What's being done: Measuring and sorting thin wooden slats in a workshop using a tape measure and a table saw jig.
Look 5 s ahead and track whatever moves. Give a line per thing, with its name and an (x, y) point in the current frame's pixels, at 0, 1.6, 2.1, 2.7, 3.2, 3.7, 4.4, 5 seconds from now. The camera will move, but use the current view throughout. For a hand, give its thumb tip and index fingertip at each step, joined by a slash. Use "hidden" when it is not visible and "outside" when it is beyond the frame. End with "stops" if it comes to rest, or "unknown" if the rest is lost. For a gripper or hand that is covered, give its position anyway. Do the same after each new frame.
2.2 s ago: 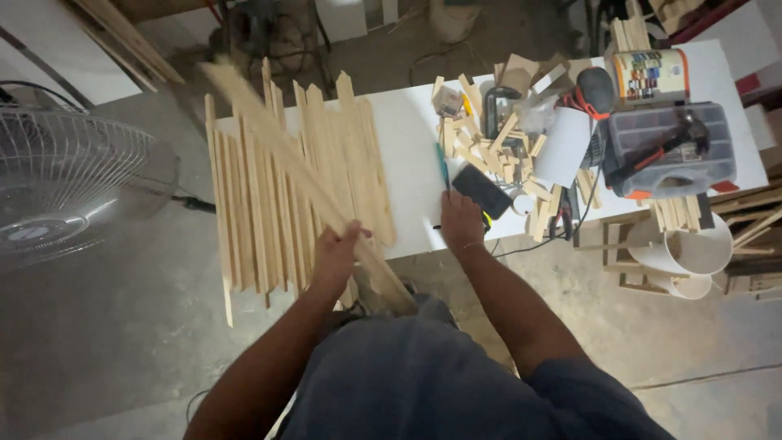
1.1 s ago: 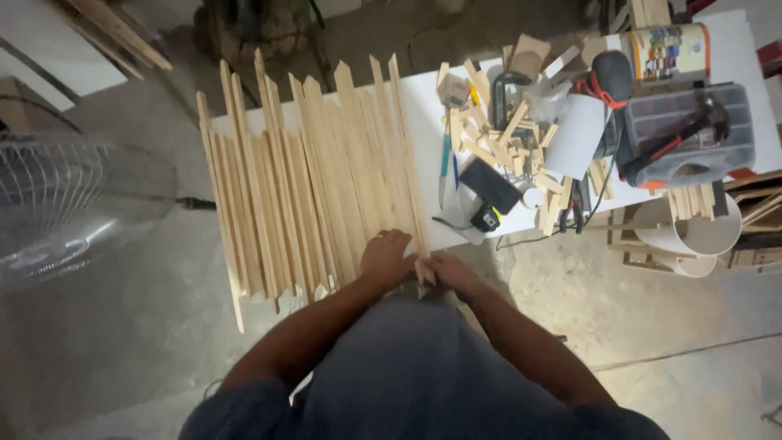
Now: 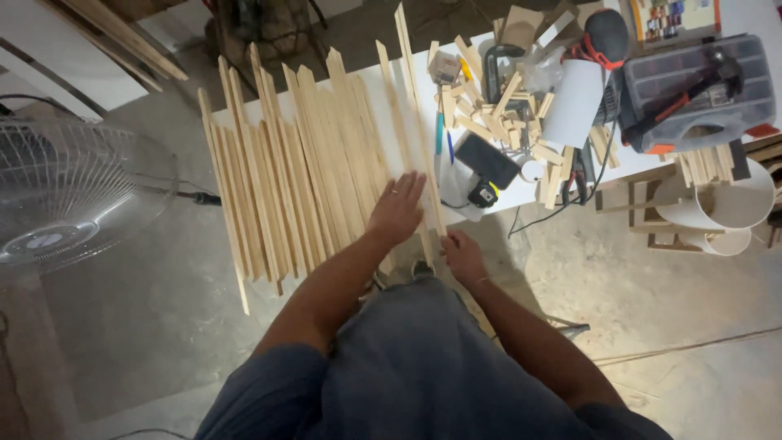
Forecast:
long pointed wooden slat: (422, 122) (400, 156) stops
long pointed wooden slat: (404, 149) (364, 167) stops
pair of short wooden slats: hidden hidden outside outside outside outside (421, 392) (378, 321)
left hand: (422, 210)/(424, 176) (420, 215)/(423, 196) unknown
right hand: (443, 237)/(443, 240) (454, 339)/(457, 334) outside outside outside outside outside (343, 425)/(364, 391)

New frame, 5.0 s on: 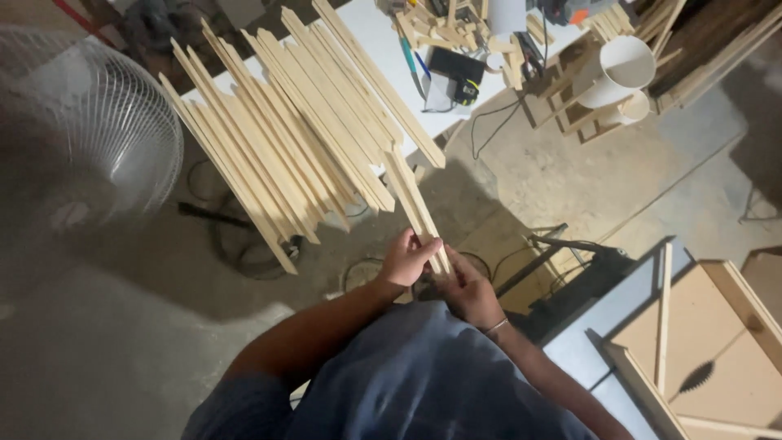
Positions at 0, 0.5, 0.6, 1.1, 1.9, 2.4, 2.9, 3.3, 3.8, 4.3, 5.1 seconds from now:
pair of short wooden slats: (417, 210) (422, 158) (425, 125) (415, 93) (401, 83) (414, 103) stops
white paper with handwritten notes: (444, 95) (444, 95) (444, 95) (444, 95) (444, 95) (444, 95) (444, 95) (445, 80) (426, 40) (462, 185) (511, 363)
black and yellow tape measure: (466, 92) (466, 92) (466, 92) (466, 92) (466, 92) (466, 92) (464, 86) (463, 84) (469, 81) (500, 68) hidden
left hand: (439, 236)/(426, 243) (430, 134)/(410, 130) (433, 125)/(413, 109) (433, 110)/(438, 108) (412, 105)/(411, 102) (418, 106)/(413, 98) (441, 85)/(427, 77) (439, 73)/(435, 83) (436, 70)/(431, 70) (456, 152)/(451, 150) (509, 314)/(489, 322)
right hand: (435, 277)/(441, 243) (446, 176)/(445, 175) (450, 157)/(449, 158) (453, 107)/(443, 125) (444, 111)/(437, 102) (457, 116)/(461, 114) (463, 101)/(464, 67) (461, 97)/(462, 74) (464, 100)/(465, 70) (502, 182)/(485, 162) (571, 377)/(559, 381)

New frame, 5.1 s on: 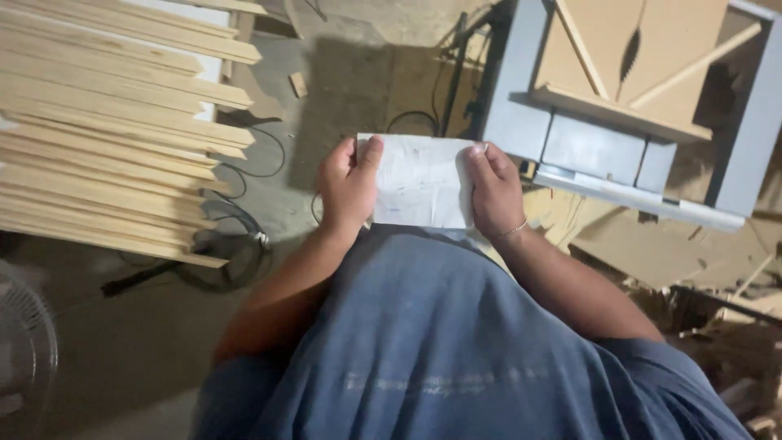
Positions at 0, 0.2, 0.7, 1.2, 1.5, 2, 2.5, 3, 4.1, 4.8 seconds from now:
white paper with handwritten notes: (419, 181) (465, 189) (571, 192) (593, 184) (583, 170) (583, 165) (582, 165) (585, 166) stops
left hand: (376, 141)/(369, 163) (433, 154)/(416, 180) (528, 161)/(520, 182) (588, 156)/(578, 172) (552, 146)/(541, 169) (549, 141)/(540, 165) (555, 142)/(544, 166) (554, 142)/(544, 165) (552, 145)/(543, 167) (559, 146)/(552, 169)
right hand: (478, 148)/(472, 160) (530, 159)/(522, 170) (601, 200)/(604, 197) (610, 195)/(611, 199) (613, 180)/(612, 184) (617, 176)/(611, 178) (615, 177)/(610, 181) (622, 177)/(619, 181) stops

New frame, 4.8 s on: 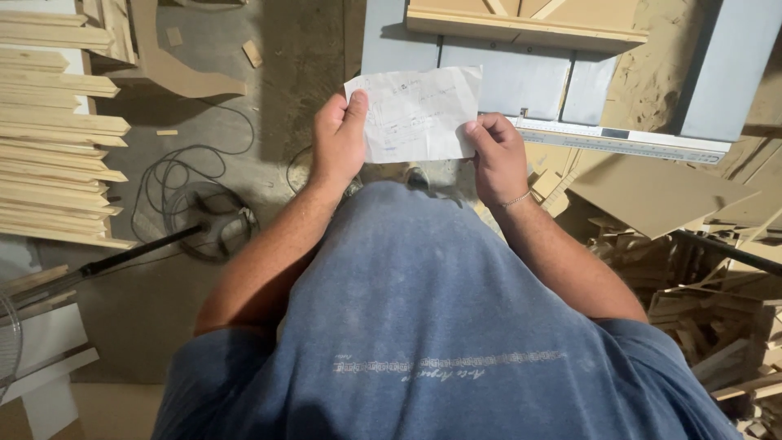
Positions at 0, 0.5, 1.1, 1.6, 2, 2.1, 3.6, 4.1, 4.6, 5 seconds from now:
white paper with handwritten notes: (414, 115) (414, 114) (411, 112) (413, 113) (414, 114) (414, 115) (391, 114) (371, 114) (333, 103) (290, 96)
left hand: (360, 93)/(363, 122) (359, 94)/(359, 122) (358, 94)/(358, 124) (358, 94)/(358, 123) (358, 92)/(355, 119) (359, 91)/(356, 119) (328, 99)/(330, 133) (304, 103)/(310, 134) (269, 93)/(280, 124) (225, 78)/(235, 109)
right hand: (470, 122)/(472, 128) (470, 120)/(472, 126) (465, 120)/(468, 127) (469, 119)/(470, 126) (467, 120)/(469, 128) (469, 121)/(470, 128) (559, 370)/(593, 401) (529, 305)/(558, 287) (394, 125)/(403, 94) (355, 119)/(360, 123)

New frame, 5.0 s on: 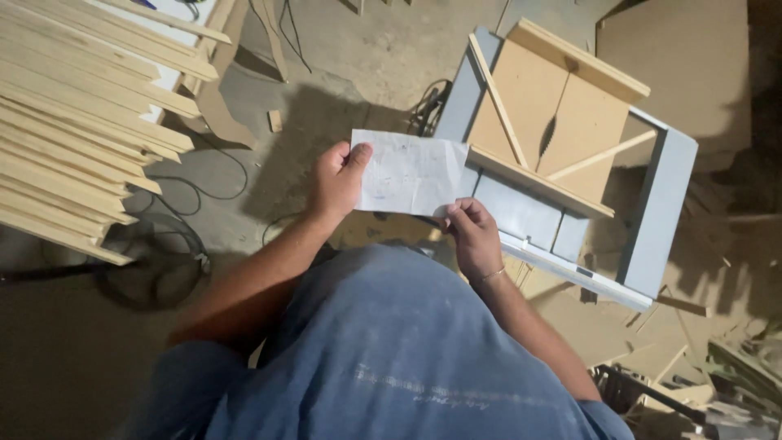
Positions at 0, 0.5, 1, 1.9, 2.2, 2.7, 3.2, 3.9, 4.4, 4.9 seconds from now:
white paper with handwritten notes: (408, 174) (357, 149) (321, 143) (344, 154) (366, 154) (417, 138) (435, 143) (441, 152) (452, 152) (454, 152)
left hand: (365, 145)/(358, 169) (307, 120)/(307, 143) (270, 119)/(272, 144) (297, 129)/(298, 148) (326, 131)/(320, 150) (393, 131)/(378, 148) (394, 137)/(391, 165) (411, 142)/(413, 173) (423, 144)/(426, 174) (428, 144)/(430, 175)
right hand: (450, 206)/(450, 209) (400, 184)/(402, 187) (377, 174)/(382, 163) (379, 187)/(381, 186) (397, 180)/(399, 182) (450, 160)/(452, 165) (471, 157)/(473, 163) (473, 164)/(474, 170) (482, 165)/(482, 171) (485, 165)/(484, 170)

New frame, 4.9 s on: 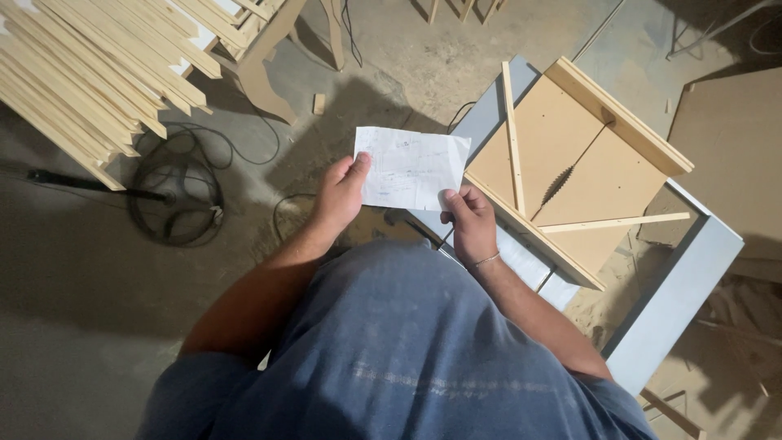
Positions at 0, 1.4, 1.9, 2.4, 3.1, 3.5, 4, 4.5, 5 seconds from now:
pair of short wooden slats: (254, 9) (254, 9) (254, 9) (254, 9) (254, 9) (254, 9) (254, 9) (254, 9) outside
white paper with handwritten notes: (411, 169) (330, 102) (332, 66) (253, 8) outside outside outside stops
left hand: (373, 151)/(370, 183) (275, 77)/(283, 86) (279, 53)/(292, 67) outside/(215, 3) outside outside outside (156, 2)/(163, 3) outside/(160, 7)
right hand: (448, 192)/(448, 197) (350, 111)/(353, 120) (354, 69)/(355, 80) (287, 17)/(289, 26) outside outside outside outside outside

